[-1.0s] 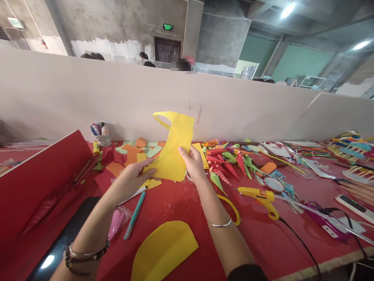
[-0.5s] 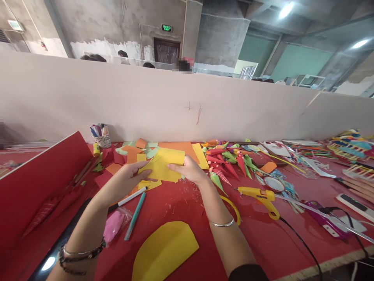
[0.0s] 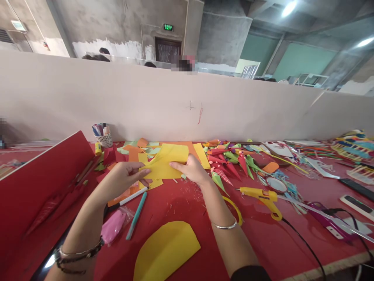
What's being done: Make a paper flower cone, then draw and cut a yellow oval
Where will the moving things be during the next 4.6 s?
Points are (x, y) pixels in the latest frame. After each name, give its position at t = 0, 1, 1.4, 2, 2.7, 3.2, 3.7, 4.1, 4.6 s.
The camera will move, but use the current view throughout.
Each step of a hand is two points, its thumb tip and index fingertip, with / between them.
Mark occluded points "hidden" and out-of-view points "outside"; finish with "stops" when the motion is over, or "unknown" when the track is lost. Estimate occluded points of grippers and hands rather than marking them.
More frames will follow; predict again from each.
yellow paper sheet with curved cutout: (167, 162) (170, 152) (158, 176) (155, 153) (163, 146) (157, 160) (158, 156) (171, 151) (227, 139)
left hand: (152, 174)/(147, 180) (132, 150)/(155, 163) (148, 157)/(153, 161) (141, 153)/(147, 147) (144, 163)/(142, 150) (138, 156)/(147, 161) (148, 174)/(155, 168) (152, 169)/(154, 165) (147, 172)/(152, 167)
right hand: (170, 164)/(166, 159) (172, 162)/(167, 158) (164, 167)/(155, 166) (166, 163)/(163, 156) (182, 149)/(181, 151) (180, 156)/(176, 156) (177, 153)/(176, 157) (188, 152)/(188, 155) (235, 141)/(234, 141)

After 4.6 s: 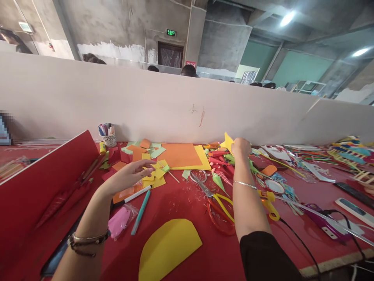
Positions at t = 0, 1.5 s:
yellow paper sheet with curved cutout: (228, 142) (201, 146)
left hand: (155, 170)/(158, 166) (146, 175)/(150, 168)
right hand: (236, 143)/(234, 144) (215, 151)/(214, 154)

